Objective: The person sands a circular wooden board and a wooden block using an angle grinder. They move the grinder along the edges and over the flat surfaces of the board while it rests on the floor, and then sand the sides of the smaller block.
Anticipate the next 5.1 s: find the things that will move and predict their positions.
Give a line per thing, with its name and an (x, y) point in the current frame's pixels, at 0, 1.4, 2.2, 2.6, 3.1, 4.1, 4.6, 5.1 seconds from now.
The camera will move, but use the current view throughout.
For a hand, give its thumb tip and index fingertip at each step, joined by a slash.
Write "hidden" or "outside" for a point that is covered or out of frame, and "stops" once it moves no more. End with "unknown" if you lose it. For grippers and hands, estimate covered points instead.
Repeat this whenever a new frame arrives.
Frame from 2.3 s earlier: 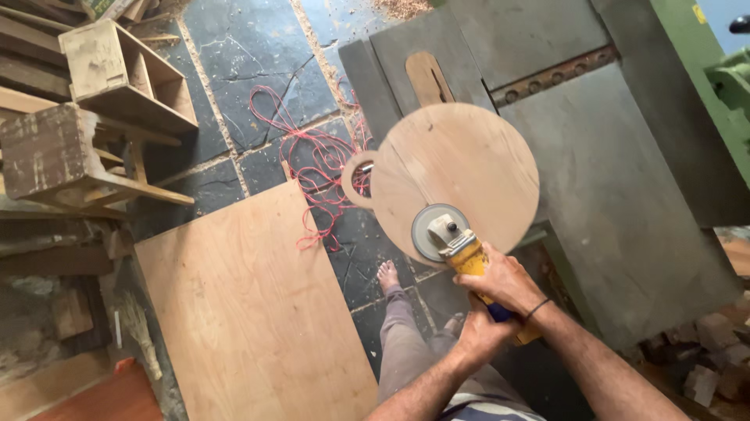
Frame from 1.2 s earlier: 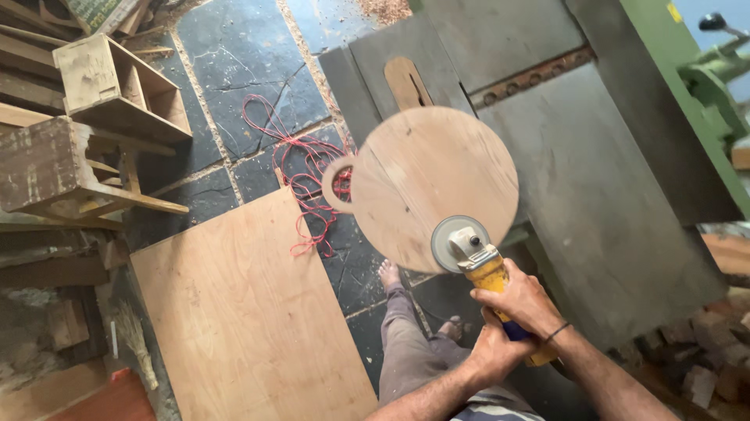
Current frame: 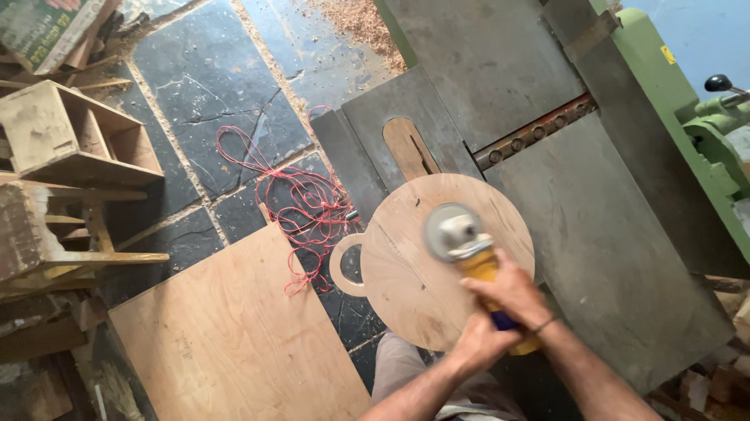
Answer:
yellow angle grinder with blue tape: (482, 272) (514, 239) (502, 366) (441, 398) (477, 376) (456, 222) (511, 281) (559, 352)
left hand: (522, 334)/(514, 312) (551, 298)/(508, 263) outside/(506, 389) outside/(463, 409) outside/(491, 398) (509, 274)/(489, 254) (556, 347)/(509, 301) outside/(545, 374)
right hand: (463, 283)/(492, 247) (498, 244)/(513, 225) (486, 383)/(511, 345) outside/(446, 379) (461, 394)/(485, 358) (448, 238)/(468, 205) (497, 293)/(515, 267) (541, 360)/(557, 335)

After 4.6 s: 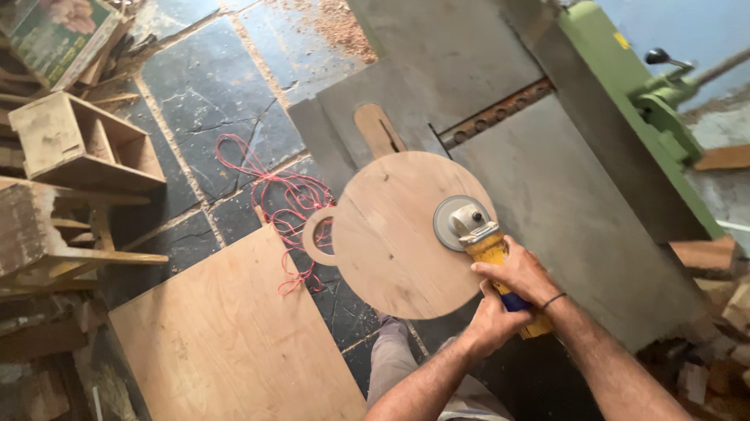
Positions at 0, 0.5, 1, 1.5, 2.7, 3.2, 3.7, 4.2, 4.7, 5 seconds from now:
yellow angle grinder with blue tape: (491, 257) (543, 324) (485, 340) (421, 269) (484, 385) (544, 400) (424, 385) (537, 381) (475, 383) (463, 342)
left hand: (535, 314)/(492, 279) (573, 400)/(533, 348) (538, 407)/(499, 360) (465, 323)/(453, 300) outside/(499, 394) outside outside/(452, 394) outside/(533, 402) outside/(484, 399) (519, 403)/(474, 354)
right hand: (477, 269)/(495, 245) (524, 331)/(541, 309) (472, 356)/(490, 323) (409, 280)/(428, 255) (475, 410)/(485, 366) (527, 415)/(545, 381) (414, 408)/(433, 365) (517, 396)/(540, 364) (461, 404)/(480, 365) (450, 362)/(462, 322)

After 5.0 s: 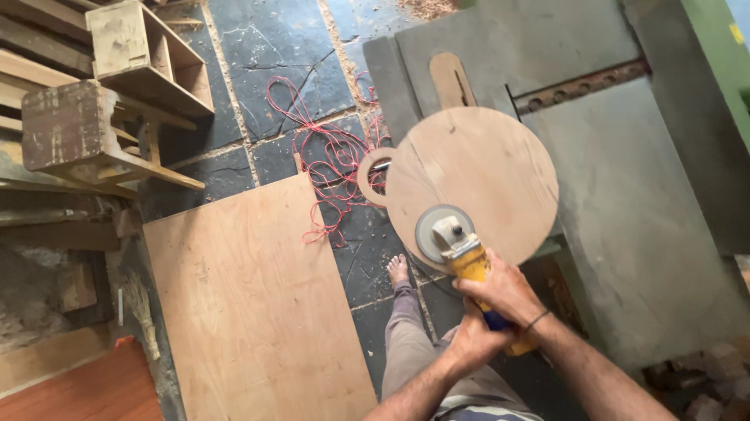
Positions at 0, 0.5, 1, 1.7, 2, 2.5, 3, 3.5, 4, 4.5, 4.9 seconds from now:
yellow angle grinder with blue tape: (473, 272) (464, 183) (485, 268) (536, 337) (525, 295) (483, 166) (530, 291) (525, 328) (474, 214) (487, 239) (525, 329)
left hand: (518, 331)/(479, 290) (510, 232)/(480, 213) (540, 324)/(499, 284) (585, 412)/(536, 361) (573, 359)/(528, 320) (524, 215)/(514, 212) (574, 360)/(540, 316) (576, 399)/(527, 349) (523, 264)/(492, 238) (539, 297)/(521, 269) (581, 401)/(538, 350)
right hand: (458, 285)/(475, 255) (454, 194)/(471, 175) (476, 282)/(492, 254) (520, 350)/(538, 324) (509, 305)/(528, 281) (469, 174)/(487, 157) (513, 300)/(532, 277) (509, 339)/(527, 313) (462, 222)/(474, 202) (474, 250)/(483, 226) (511, 341)/(529, 313)

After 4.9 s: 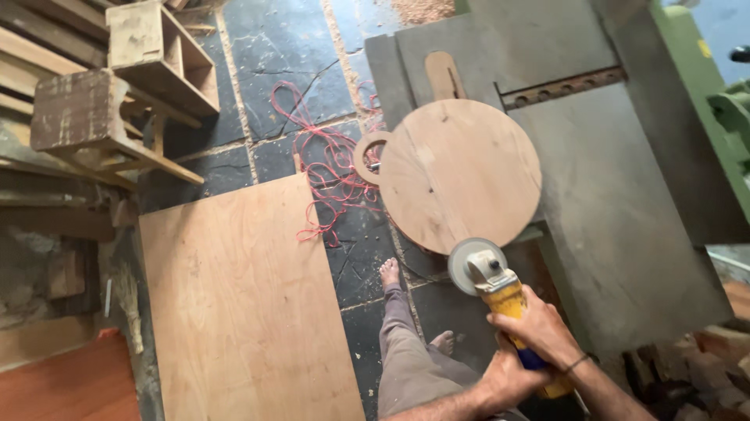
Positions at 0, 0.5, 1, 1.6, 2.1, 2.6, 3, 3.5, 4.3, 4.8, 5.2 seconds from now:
yellow angle grinder with blue tape: (506, 308) (501, 296) (429, 228) (441, 157) (485, 144) (513, 210) (496, 263) (431, 259) (477, 260) (441, 171) (495, 188)
left hand: (556, 374)/(518, 331) (543, 360)/(504, 321) (477, 272)/(447, 242) (476, 203)/(463, 196) (501, 193)/(476, 176) (527, 269)/(507, 238) (518, 326)/(486, 289) (471, 314)/(438, 279) (504, 324)/(486, 289) (472, 220)/(459, 210) (506, 242)/(487, 213)
right hand: (493, 317)/(511, 295) (485, 304)/(503, 286) (418, 239)/(436, 216) (426, 161)/(446, 146) (466, 138)/(485, 139) (496, 209)/(511, 209) (478, 263)/(503, 251) (415, 268)/(440, 248) (457, 265)/(483, 247) (428, 174)/(448, 162) (478, 185)/(493, 185)

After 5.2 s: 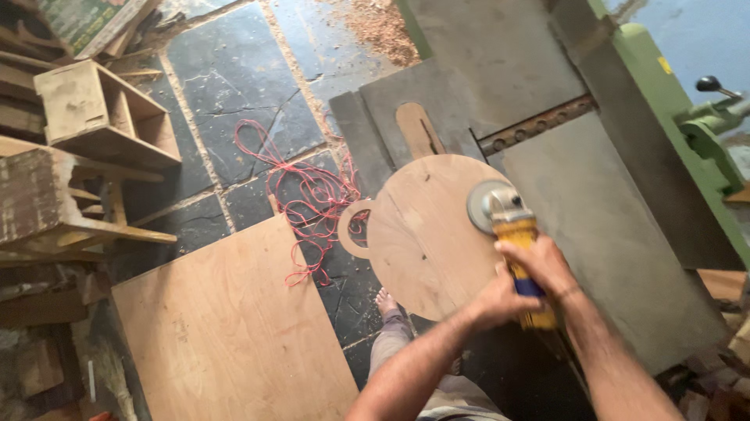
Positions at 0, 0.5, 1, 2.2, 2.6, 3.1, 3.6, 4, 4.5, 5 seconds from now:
yellow angle grinder with blue tape: (518, 244) (548, 346) (611, 404) (542, 379) (535, 389) (534, 393) (514, 403) (476, 413) (479, 404) (504, 396)
round wooden board with ring handle: (450, 237) (450, 237) (470, 231) (553, 281) (547, 285) (549, 287) (549, 288) (546, 293) (542, 295) (549, 292)
left hand: (541, 306)/(511, 266) (544, 413)/(526, 368) (443, 263)/(446, 266) (481, 242)/(470, 200) (479, 244)/(467, 201) (480, 247)/(467, 204) (483, 243)/(471, 201) stops
right hand: (501, 247)/(514, 239) (532, 350)/(547, 334) (607, 415)/(594, 386) (563, 371)/(524, 358) (557, 375)/(518, 361) (553, 385)/(518, 372) (535, 392)/(499, 376) (497, 408)/(469, 385) (502, 399)/(476, 374) (526, 388)/(494, 372)

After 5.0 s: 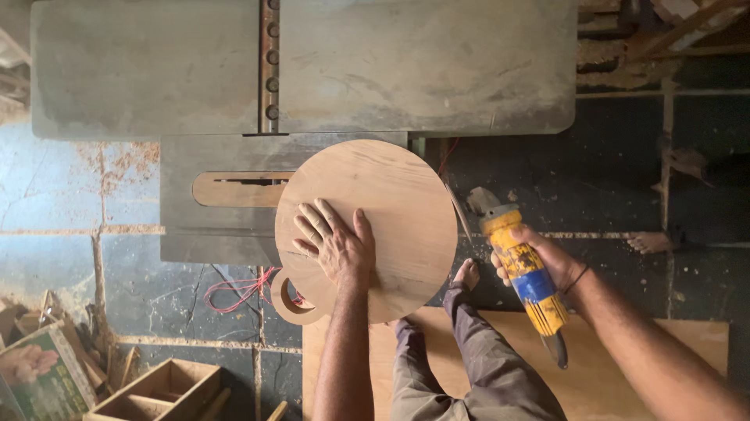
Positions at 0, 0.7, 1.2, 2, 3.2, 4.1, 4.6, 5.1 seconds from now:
yellow angle grinder with blue tape: (514, 253) (486, 347) (505, 356) (517, 294) (509, 279) (470, 366) (508, 352) (522, 296)
round wooden board with ring handle: (366, 232) (372, 228) (358, 225) (353, 240) (367, 242) (369, 235) (371, 230) (376, 216)
left hand: (358, 212)/(313, 201) (339, 244)/(325, 210) (274, 277)/(282, 283) (297, 317)/(311, 323) (343, 220)/(305, 201) (320, 263)/(289, 239) (325, 303)/(345, 305) (348, 301)/(364, 305)
right hand: (514, 231)/(493, 245) (499, 326)/(469, 319) (522, 337)/(488, 331) (520, 268)/(492, 274) (514, 257)/(487, 266) (482, 351)/(457, 340) (521, 335)/(490, 327) (530, 271)/(500, 271)

